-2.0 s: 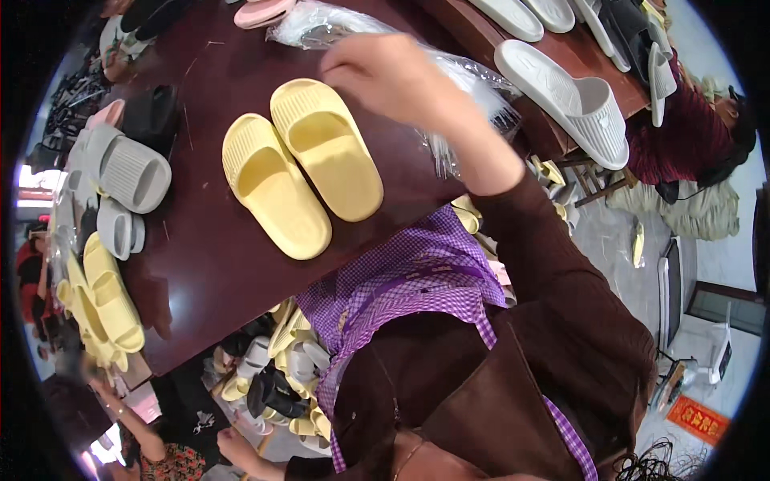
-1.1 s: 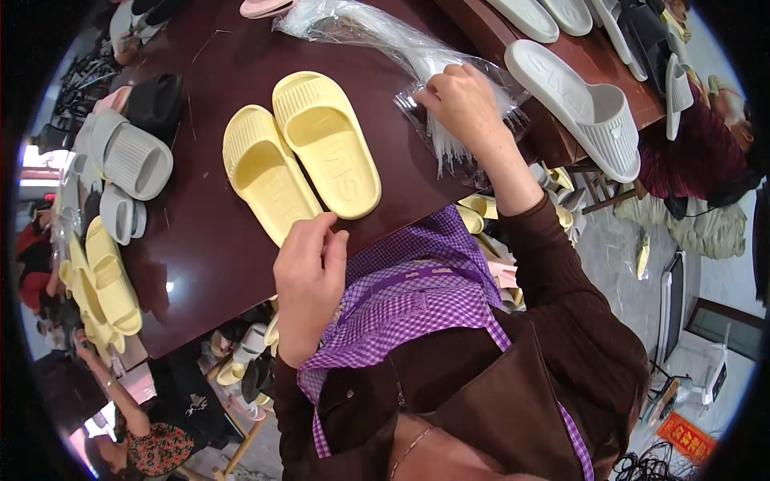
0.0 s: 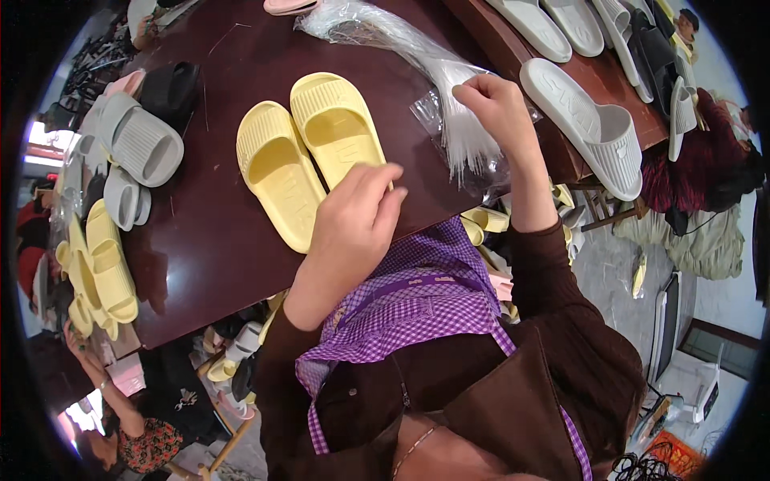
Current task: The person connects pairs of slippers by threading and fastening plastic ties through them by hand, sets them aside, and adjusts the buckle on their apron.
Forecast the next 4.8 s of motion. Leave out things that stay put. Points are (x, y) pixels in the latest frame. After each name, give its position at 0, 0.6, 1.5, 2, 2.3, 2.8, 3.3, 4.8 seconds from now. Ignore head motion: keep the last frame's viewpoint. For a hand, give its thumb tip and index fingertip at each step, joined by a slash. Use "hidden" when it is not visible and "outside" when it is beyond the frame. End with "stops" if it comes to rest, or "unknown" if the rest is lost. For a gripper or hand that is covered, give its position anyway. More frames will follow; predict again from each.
thin clear plastic tie: hidden (444, 108) (415, 205) (370, 254) (342, 208) (359, 254) (358, 213) (321, 172)
left hand: (397, 194)/(394, 175) (434, 114)/(435, 108) (368, 194)/(375, 191) (345, 206)/(353, 208) (321, 265)/(329, 263) (302, 305)/(303, 302) (332, 261)/(330, 254) (310, 198)/(303, 208)
right hand: (459, 90)/(463, 97) (458, 101)/(453, 105) (434, 77)/(429, 50) (372, 136)/(347, 116) (368, 168)/(352, 163) (371, 167)/(358, 163) (336, 165)/(335, 162) (341, 134)/(335, 134)

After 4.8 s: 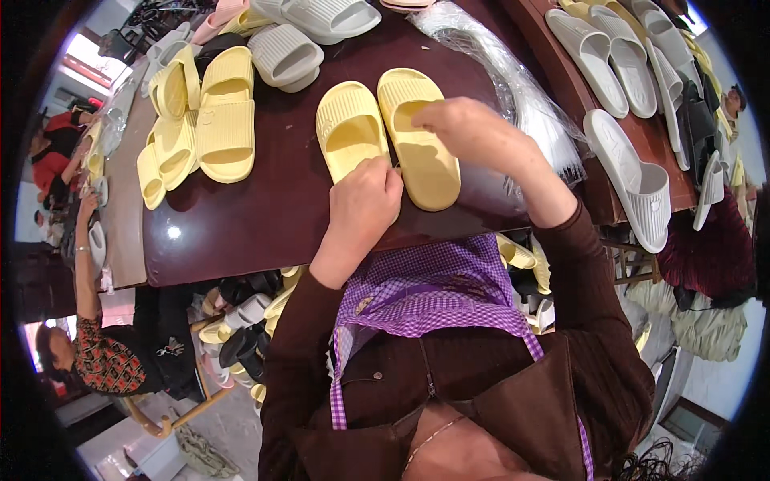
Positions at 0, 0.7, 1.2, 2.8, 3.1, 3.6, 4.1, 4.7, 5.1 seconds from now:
thin clear plastic tie: (409, 150) (403, 111) (383, 96) (353, 90) (355, 93) (356, 96) stops
left hand: (393, 170)/(382, 178) (392, 143)/(383, 146) (391, 142)/(384, 142) (346, 87)/(349, 87) (349, 87)/(349, 87) (349, 90)/(349, 89) (349, 92)/(351, 89) (346, 96)/(349, 92) (353, 100)/(356, 97)
right hand: (436, 123)/(429, 123) (402, 67)/(413, 65) (357, 84)/(359, 80) (364, 93)/(365, 93) (368, 98)/(372, 101) (371, 97)/(375, 99) (371, 95)/(374, 96) (369, 99)/(371, 99) (374, 101)/(375, 101)

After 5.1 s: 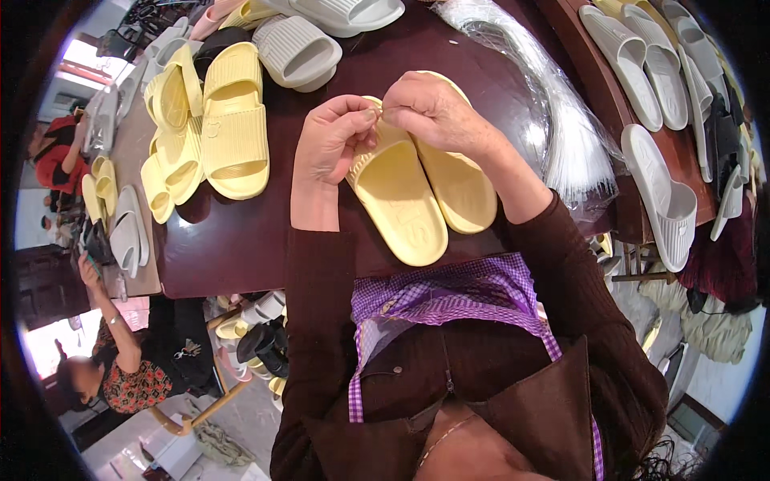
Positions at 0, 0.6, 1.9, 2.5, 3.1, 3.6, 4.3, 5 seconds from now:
yellow slipper: (397, 190) (397, 190) (661, 83) (672, 106) (690, 152) stops
yellow slipper: (456, 171) (456, 171) (694, 75) (700, 106) (717, 166) stops
yellow slipper: (236, 147) (236, 147) (236, 147) (244, 142) (381, 154) (453, 169) (501, 206) (464, 178)
yellow slipper: (233, 78) (233, 78) (233, 78) (238, 80) (313, 138) (355, 140) (294, 203) (396, 178)
thin clear plastic tie: (379, 109) (377, 87) hidden hidden hidden hidden hidden hidden
left hand: (370, 111)/(373, 108) (363, 100)/(366, 93) (324, 99)/(319, 89) (234, 176)/(222, 168) (403, 203)/(397, 184) (290, 163)/(302, 158) (226, 146)/(239, 140) (300, 139)/(296, 126)
right hand: (395, 114)/(395, 113) (398, 88)/(395, 85) (687, 74)/(685, 69) (677, 62)/(682, 76) (426, 173)/(417, 160) (511, 184)/(494, 164) (578, 160)/(559, 135) (579, 159)/(574, 148)

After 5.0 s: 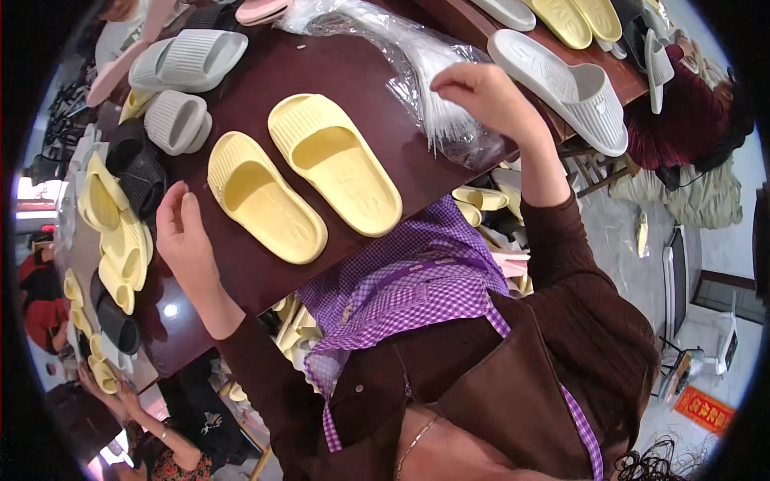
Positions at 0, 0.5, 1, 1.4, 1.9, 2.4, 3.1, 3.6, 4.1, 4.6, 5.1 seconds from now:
thin clear plastic tie: hidden hidden hidden hidden (466, 138) (390, 100) (364, 242) (353, 172) (354, 255) (339, 183) (328, 158)
left hand: (187, 195)/(183, 185) (315, 174)/(312, 165) (343, 177)/(340, 166) (351, 181)/(348, 168) (406, 154)/(404, 131) (409, 129)/(418, 121) (337, 248)/(359, 244) (359, 226)/(377, 222) (312, 296)/(306, 283) (346, 216)/(339, 232) (333, 185)/(330, 192)
right hand: (444, 89)/(436, 82) (466, 114)/(453, 106) (467, 120)/(457, 112) (465, 117)/(459, 111) (487, 126)/(486, 126) (434, 85)/(419, 73) (421, 67)/(404, 45) (374, 200)/(354, 194) (391, 168)/(383, 167) (337, 162)/(328, 156) (353, 107)/(342, 101)

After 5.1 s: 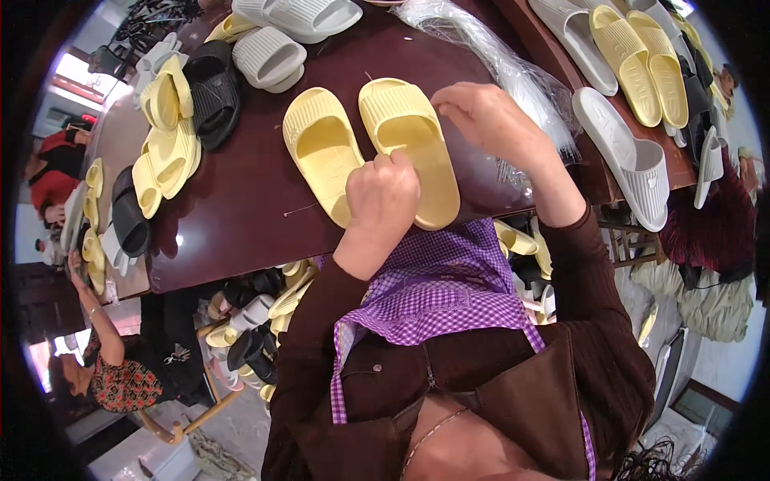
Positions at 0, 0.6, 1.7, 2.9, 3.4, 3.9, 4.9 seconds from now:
thin clear plastic tie: (407, 144) (397, 122) (368, 140) (335, 52) (357, 57) (351, 66) (353, 66)
left hand: (402, 170)/(398, 176) (418, 168)/(416, 170) (353, 147)/(349, 143) (324, 59)/(328, 50) (346, 67)/(349, 70) (342, 67)/(346, 68) (349, 73)/(351, 68)
right hand: (447, 107)/(438, 99) (388, 78)/(387, 72) (337, 67)/(333, 63) (352, 52)/(349, 47) (370, 54)/(367, 53) (362, 71)/(365, 67) (363, 65)/(367, 61)

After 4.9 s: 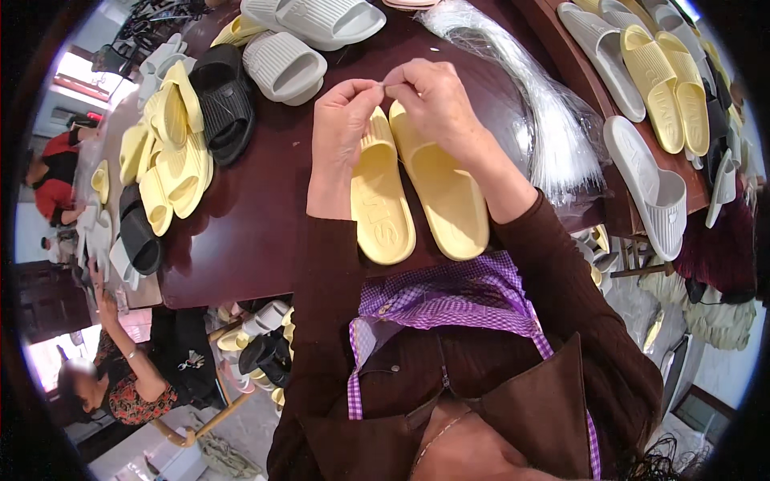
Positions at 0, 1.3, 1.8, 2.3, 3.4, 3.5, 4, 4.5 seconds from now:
yellow slipper: (443, 185) (658, 10) (659, 91) hidden hidden hidden hidden hidden
yellow slipper: (380, 190) outside (647, 91) hidden hidden hidden hidden hidden
brown wooden stool: hidden hidden hidden hidden hidden hidden (548, 302) (537, 323)
left hand: (377, 90)/(378, 85) (337, 125)/(342, 120) (335, 124)/(340, 115) (517, 232)/(558, 167) (502, 165)/(508, 152) (499, 167)/(504, 153) (505, 176)/(509, 166) (505, 173)/(506, 165)
right hand: (395, 85)/(398, 80) outside (615, 3)/(622, 1) (708, 243)/(710, 229) (514, 311)/(519, 306) (519, 320)/(528, 321) (435, 383)/(440, 393) (450, 327)/(447, 341)

